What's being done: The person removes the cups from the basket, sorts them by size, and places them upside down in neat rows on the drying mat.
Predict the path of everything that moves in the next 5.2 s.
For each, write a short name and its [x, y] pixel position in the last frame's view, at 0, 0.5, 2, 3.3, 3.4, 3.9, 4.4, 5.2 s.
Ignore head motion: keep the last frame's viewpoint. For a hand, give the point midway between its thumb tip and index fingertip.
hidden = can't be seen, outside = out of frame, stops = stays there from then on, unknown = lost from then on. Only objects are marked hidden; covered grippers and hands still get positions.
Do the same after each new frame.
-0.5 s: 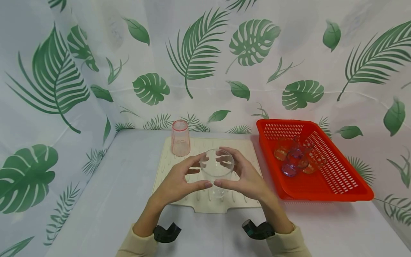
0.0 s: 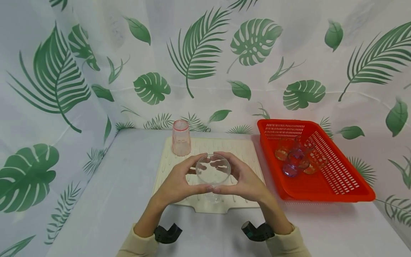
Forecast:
tall clear cup: [213, 176] [210, 177] [197, 169] [218, 170] [219, 170] [223, 170] [226, 167] [229, 159]
left hand: [217, 170] [217, 171] [200, 161] [203, 182] [204, 182] [198, 177] [187, 175] [175, 189]
right hand: [220, 170] [219, 172] [210, 184] [241, 159] [241, 159] [240, 158] [238, 157] [240, 148]

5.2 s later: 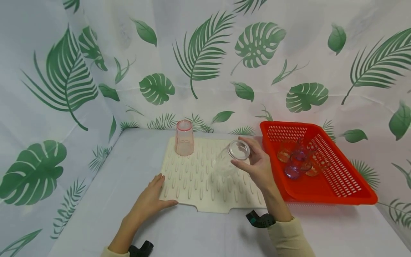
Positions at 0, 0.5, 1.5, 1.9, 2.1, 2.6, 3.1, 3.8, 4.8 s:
tall clear cup: [232, 159] [223, 151] [213, 142] stops
right hand: [243, 148] [232, 141] [221, 132] [220, 131] [219, 130] [221, 130] [222, 128] [228, 126] [250, 131]

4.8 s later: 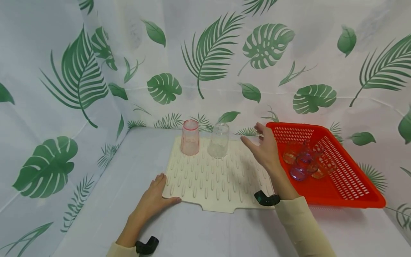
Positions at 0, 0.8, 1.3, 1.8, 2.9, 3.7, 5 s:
right hand: [256, 131] [284, 143] [305, 147] [318, 151] [309, 160] [307, 167] [304, 170]

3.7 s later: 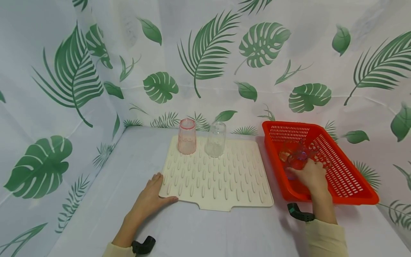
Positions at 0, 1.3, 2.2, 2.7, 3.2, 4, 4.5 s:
small blue-tinted cup: [295, 168] [295, 167] [299, 154] [299, 148] [289, 147] [264, 149] [254, 152]
right hand: [303, 165] [300, 168] [307, 150] [307, 144] [297, 143] [274, 148] [263, 150]

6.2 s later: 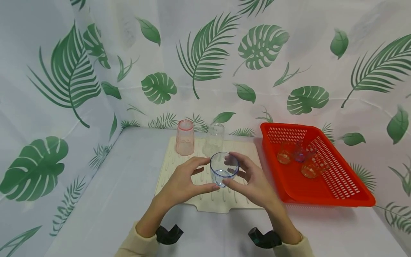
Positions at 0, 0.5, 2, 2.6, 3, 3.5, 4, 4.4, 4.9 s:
small blue-tinted cup: [223, 168] [217, 175] [211, 174] [219, 171] [223, 175] stops
left hand: [223, 173] [221, 173] [218, 172] [213, 174] [220, 182] [219, 184] [200, 177] [183, 176] [174, 184]
right hand: [233, 167] [226, 173] [212, 185] [232, 172] [237, 170] [240, 170] [240, 169] [240, 168] [237, 167]

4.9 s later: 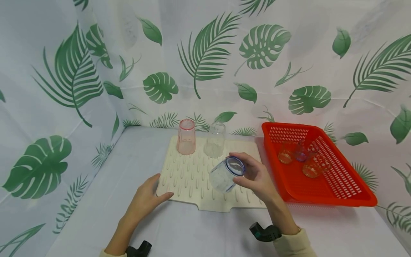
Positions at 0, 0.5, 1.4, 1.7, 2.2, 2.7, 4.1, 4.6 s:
small blue-tinted cup: [227, 173] [221, 172] [197, 163] [192, 162] [185, 158] stops
right hand: [238, 166] [230, 166] [205, 157] [200, 155] [194, 152] [191, 151] [197, 147] [207, 145]

